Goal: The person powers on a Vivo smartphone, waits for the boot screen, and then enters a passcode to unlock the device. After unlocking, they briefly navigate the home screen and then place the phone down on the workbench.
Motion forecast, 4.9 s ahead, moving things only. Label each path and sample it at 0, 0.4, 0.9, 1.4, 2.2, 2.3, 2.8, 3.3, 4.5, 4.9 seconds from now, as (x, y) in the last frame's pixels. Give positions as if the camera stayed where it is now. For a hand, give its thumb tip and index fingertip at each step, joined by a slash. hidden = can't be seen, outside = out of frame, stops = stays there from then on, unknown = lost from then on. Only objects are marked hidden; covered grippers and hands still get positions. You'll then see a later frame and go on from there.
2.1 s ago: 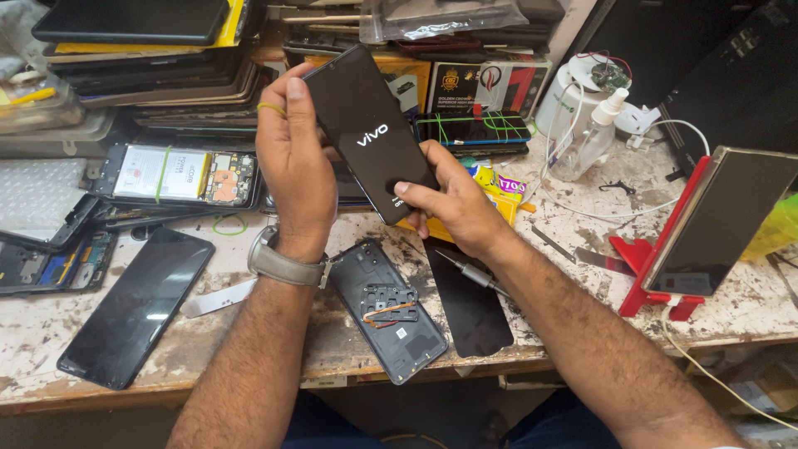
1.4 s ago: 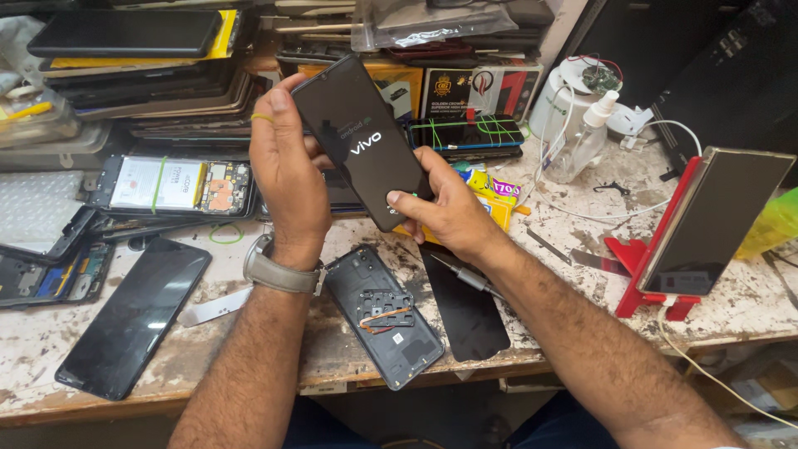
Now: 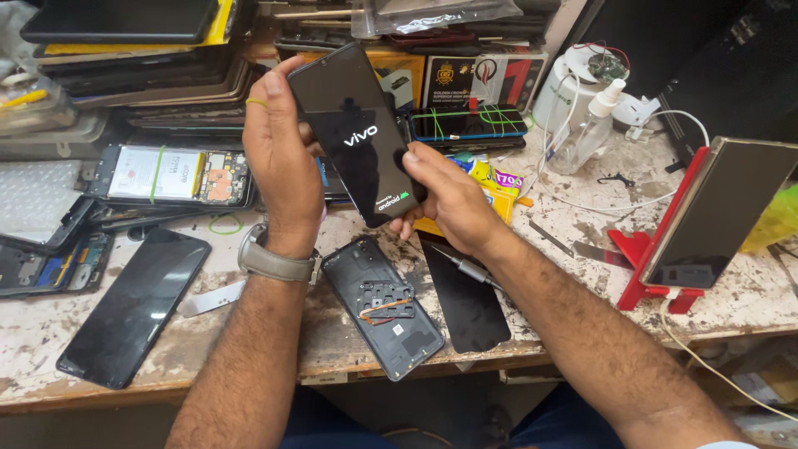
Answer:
black Vivo smartphone: (359, 135) (363, 142) (354, 118) (363, 127) (373, 119) (373, 119) (378, 118) (363, 111) (426, 55) (418, 59)
left hand: (269, 93)/(298, 76) (276, 87)/(306, 61) (231, 37)/(281, 1) (263, 70)/(295, 27) (343, 68)/outside (343, 74)/outside (327, 61)/outside (305, 50)/outside (372, 86)/(376, 59) (369, 88)/(370, 67)
right hand: (404, 160)/(379, 167) (427, 160)/(387, 166) (429, 147)/(379, 155) (427, 151)/(382, 155) (418, 162)/(383, 164) (402, 183)/(385, 171) (402, 179)/(386, 162) (398, 196)/(378, 154) (484, 90)/(419, 106) (476, 91)/(413, 106)

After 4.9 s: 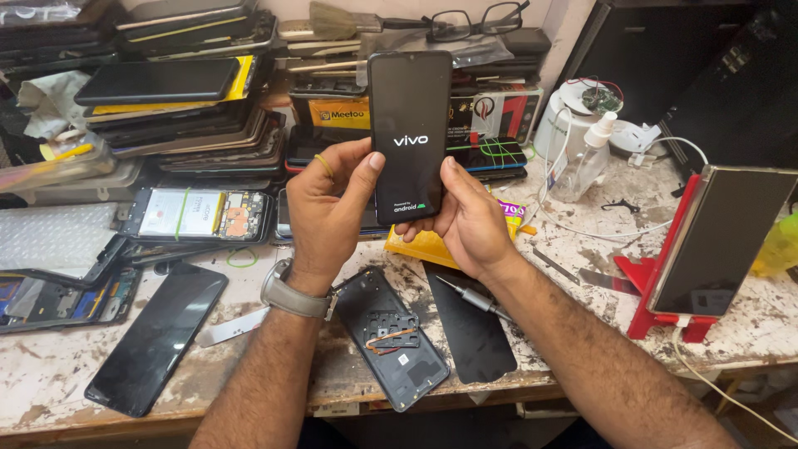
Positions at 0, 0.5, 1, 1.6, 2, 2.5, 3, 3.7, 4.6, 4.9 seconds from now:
black Vivo smartphone: (410, 138) (427, 122) (425, 126) (412, 128) (408, 133) (408, 137) (401, 146) stops
left hand: (375, 162)/(376, 146) (375, 158)/(384, 146) (385, 169)/(383, 164) (381, 161)/(370, 122) (372, 155)/(372, 128) (367, 155)/(371, 137) (358, 148)/(369, 144) stops
right hand: (454, 158)/(409, 168) (464, 148)/(413, 159) (461, 148)/(413, 160) (454, 156)/(414, 162) (455, 151)/(403, 163) (458, 150)/(400, 172) (453, 153)/(396, 180) (449, 156)/(393, 186) stops

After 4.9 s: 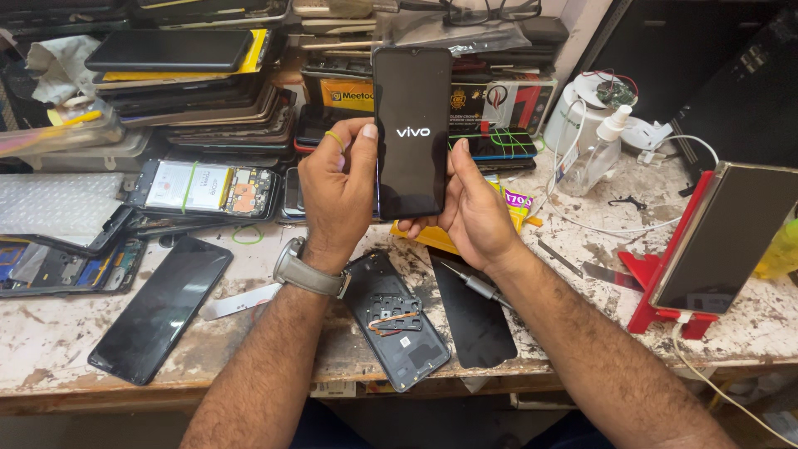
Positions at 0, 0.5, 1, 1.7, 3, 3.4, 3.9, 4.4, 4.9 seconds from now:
black Vivo smartphone: (413, 132) (414, 132) (412, 133) (416, 136) (392, 160) (411, 142) (407, 142) (424, 143) (434, 143)
left hand: (370, 128)/(380, 127) (369, 129)/(379, 128) (368, 129)/(376, 129) (370, 122)/(378, 131) (425, 189)/(384, 140) (369, 159)/(386, 131) (369, 164)/(377, 125) (391, 175)/(393, 125) (420, 196)/(401, 125)
right hand: (467, 142)/(404, 173) (467, 142)/(404, 173) (467, 144)/(403, 174) (475, 136)/(403, 160) (421, 200)/(421, 186) (454, 152)/(427, 170) (450, 154)/(418, 156) (465, 150)/(420, 156) (469, 153)/(430, 156)

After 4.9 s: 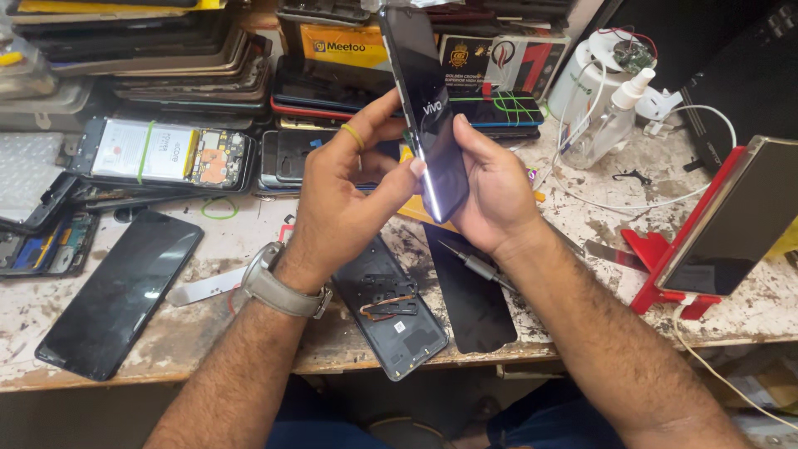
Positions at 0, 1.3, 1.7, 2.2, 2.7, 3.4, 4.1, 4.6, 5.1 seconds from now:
black Vivo smartphone: (430, 110) (409, 106) (383, 117) (371, 135) (364, 147) (371, 139) (387, 121) (388, 161) (378, 131)
left hand: (416, 170)/(396, 88) (380, 148)/(380, 95) (385, 134)/(361, 116) (347, 94)/(332, 84) (301, 87)/(293, 61) (256, 84)/(308, 75) (338, 106)/(346, 113) unknown
right hand: (467, 121)/(424, 123) (463, 118)/(422, 123) (435, 137)/(402, 149) (417, 146)/(411, 173) (415, 155)/(390, 176) (424, 148)/(397, 165) (440, 136)/(404, 146) (439, 136)/(406, 142) (434, 138)/(398, 138)

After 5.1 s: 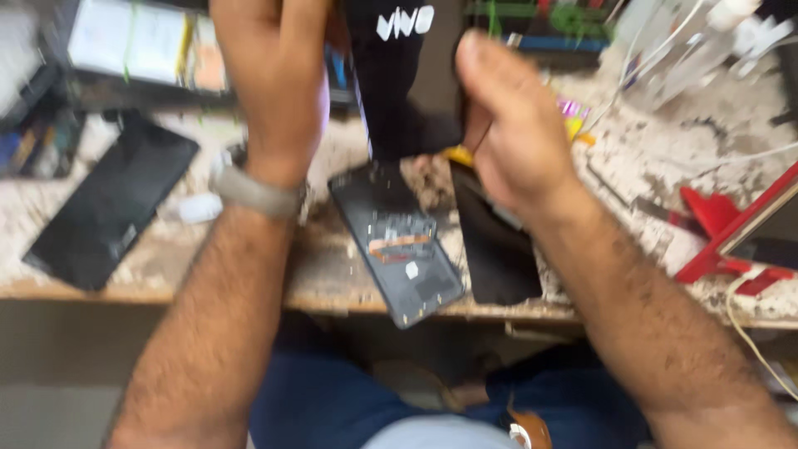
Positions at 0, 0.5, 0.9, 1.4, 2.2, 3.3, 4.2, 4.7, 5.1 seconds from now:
black Vivo smartphone: (405, 31) (391, 38) (389, 36) (388, 37) (380, 42) (377, 49) (403, 13) stops
right hand: (476, 45)/(429, 44) (455, 55)/(410, 61) (455, 58)/(411, 63) (454, 57)/(409, 70) (440, 66)/(406, 84) (437, 63)/(404, 82) (463, 39)/(429, 58) (464, 42)/(419, 52) (466, 35)/(420, 38)

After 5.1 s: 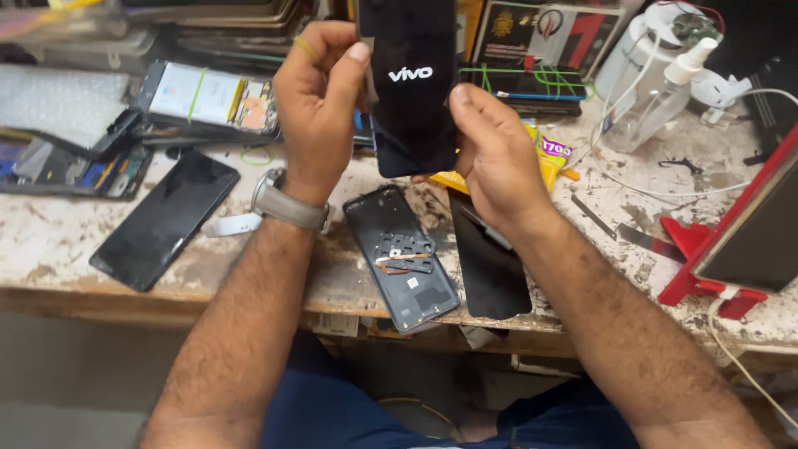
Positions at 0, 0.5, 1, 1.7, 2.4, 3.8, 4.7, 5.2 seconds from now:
black Vivo smartphone: (410, 74) (413, 75) (416, 71) (419, 66) (416, 71) (420, 81) (405, 90) (415, 99)
left hand: (358, 48)/(361, 41) (362, 52)/(366, 44) (370, 48)/(377, 42) (376, 44)/(378, 38) (373, 44)/(373, 32) (393, 78)/(462, 58) (349, 50)/(452, 73) (371, 53)/(468, 73)
right hand: (462, 92)/(425, 95) (464, 95)/(432, 104) (465, 89)/(437, 94) (463, 84)/(431, 76) (449, 104)/(440, 92) (487, 76)/(499, 71) (461, 97)/(465, 74) (456, 102)/(435, 65)

